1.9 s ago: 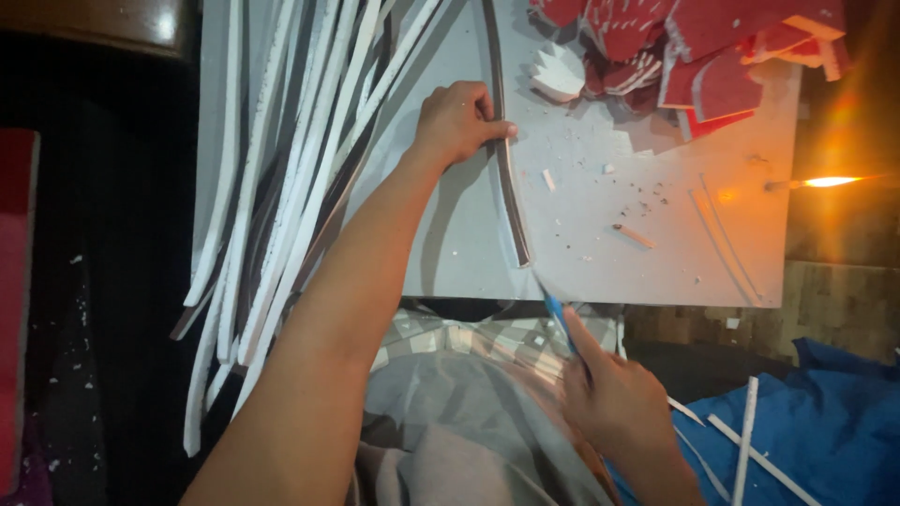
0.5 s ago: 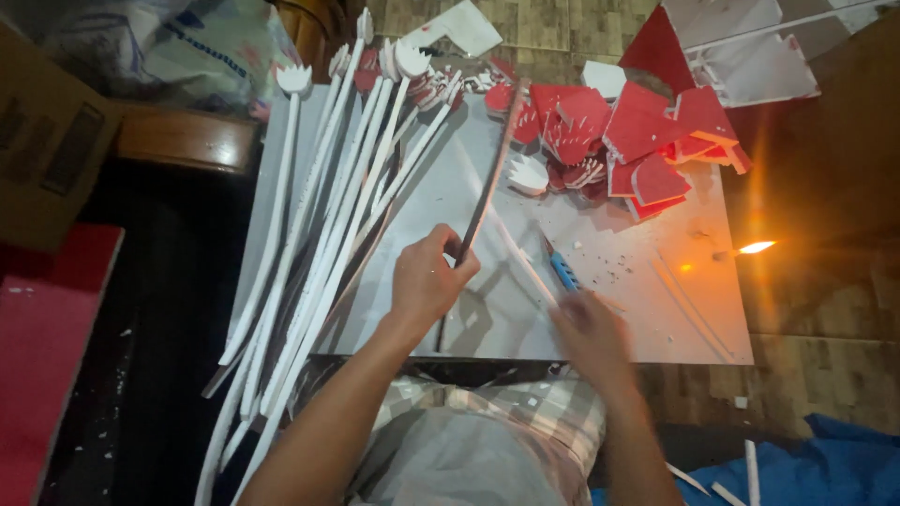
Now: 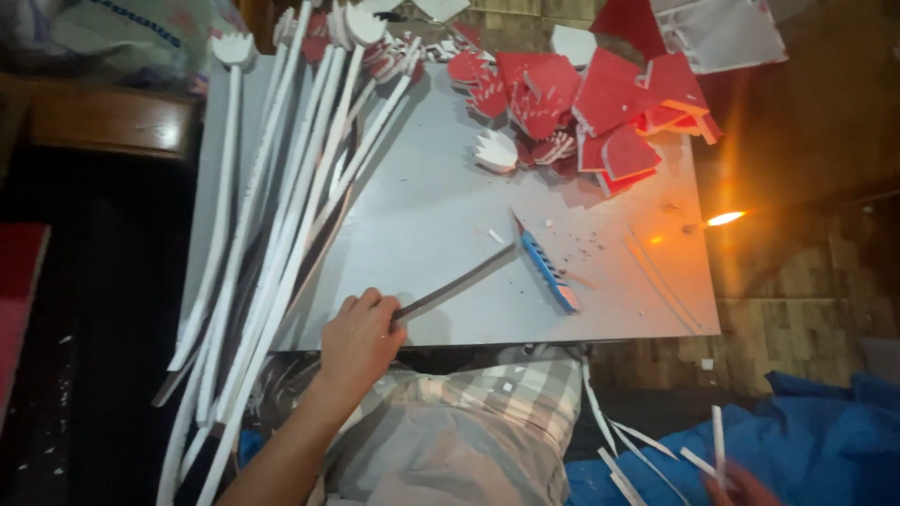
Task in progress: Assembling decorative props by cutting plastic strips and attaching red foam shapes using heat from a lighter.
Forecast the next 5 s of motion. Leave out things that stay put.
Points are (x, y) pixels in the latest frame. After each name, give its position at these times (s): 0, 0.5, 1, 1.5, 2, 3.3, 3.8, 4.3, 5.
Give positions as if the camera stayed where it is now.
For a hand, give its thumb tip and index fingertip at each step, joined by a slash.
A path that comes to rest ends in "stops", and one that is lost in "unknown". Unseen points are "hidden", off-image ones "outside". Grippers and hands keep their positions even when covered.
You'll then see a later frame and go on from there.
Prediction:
long dark-faced foam strip: (401, 313) (389, 315) (382, 300) stops
blue utility knife: (546, 268) (547, 264) (539, 306) (534, 303) (529, 299) (562, 284) (521, 216) stops
red foam tulip shape: (554, 148) (554, 148) (554, 148) (554, 148) (554, 148) (554, 148) (554, 148) (554, 152) (530, 262)
left hand: (395, 329)/(391, 317) (496, 279)/(495, 257) (493, 275)/(496, 261) (489, 274)/(495, 260) (490, 275)/(494, 261) (491, 275)/(492, 256) (493, 272)/(495, 255) (496, 268)/(493, 256) (503, 270)/(499, 258)
right hand: (701, 475)/(716, 454) (536, 285)/(550, 262) (529, 352)/(537, 313) (525, 355)/(531, 316) (524, 356)/(532, 313) (564, 333)/(566, 290) (519, 237)/(533, 214) (551, 156)/(567, 139) (532, 277)/(541, 269)

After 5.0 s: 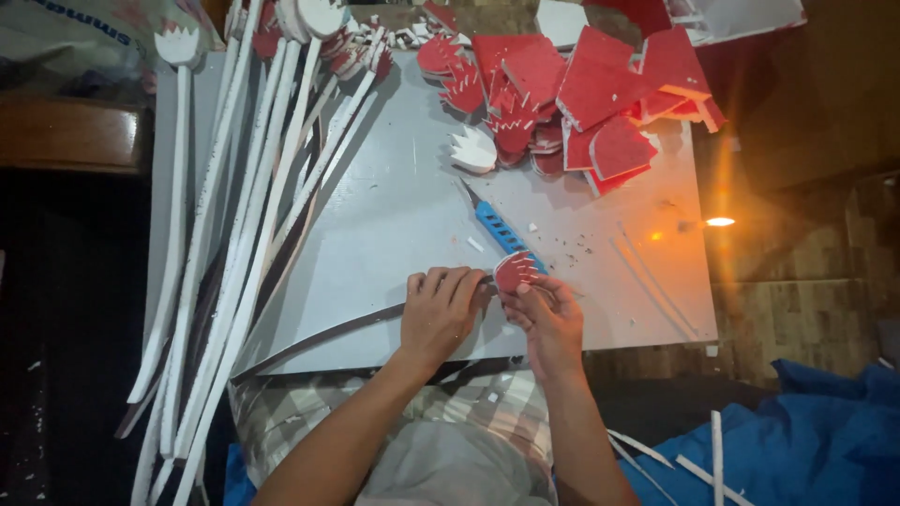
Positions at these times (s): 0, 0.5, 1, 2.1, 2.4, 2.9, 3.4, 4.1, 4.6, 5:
long dark-faced foam strip: (360, 320) (358, 320) (359, 321) (394, 273) (407, 251) (372, 283) (295, 303) (301, 308) stops
short glue stick with burnt tip: (564, 289) (564, 289) hidden (598, 295) (647, 320) (726, 242) (723, 241) (586, 277) (477, 306) (475, 305)
left hand: (487, 283)/(482, 271) (486, 282)/(482, 272) (480, 277)/(474, 265) (528, 260)/(526, 232) (530, 232)/(532, 203) (520, 282)/(529, 240) (430, 285)/(441, 276) (441, 293)/(443, 284) (443, 296)/(437, 288) (447, 299)/(438, 291)
right hand: (521, 287)/(532, 276) (518, 286)/(528, 276) (556, 299)/(564, 280) (592, 302)/(595, 290) (651, 332)/(654, 318) (736, 249)/(732, 248) (726, 245)/(729, 240) (705, 253)/(695, 244) (480, 319)/(479, 304) (478, 314)/(477, 302)

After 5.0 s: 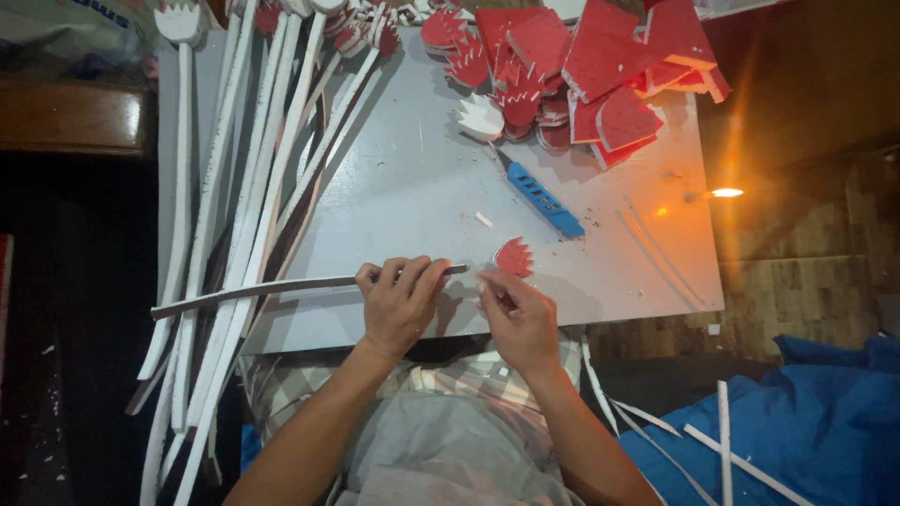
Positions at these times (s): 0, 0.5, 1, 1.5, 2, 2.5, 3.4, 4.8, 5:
red foam tulip shape: (513, 257) (513, 257) (513, 257) (513, 257) (492, 265) (485, 263) stops
short glue stick with burnt tip: (480, 280) (475, 276) (544, 278) (605, 280) stops
right hand: (482, 290)/(481, 278) (485, 282)/(478, 278) (553, 294)/(546, 276) (500, 265)/(534, 251) (494, 263)/(512, 238) (488, 264)/(506, 238) stops

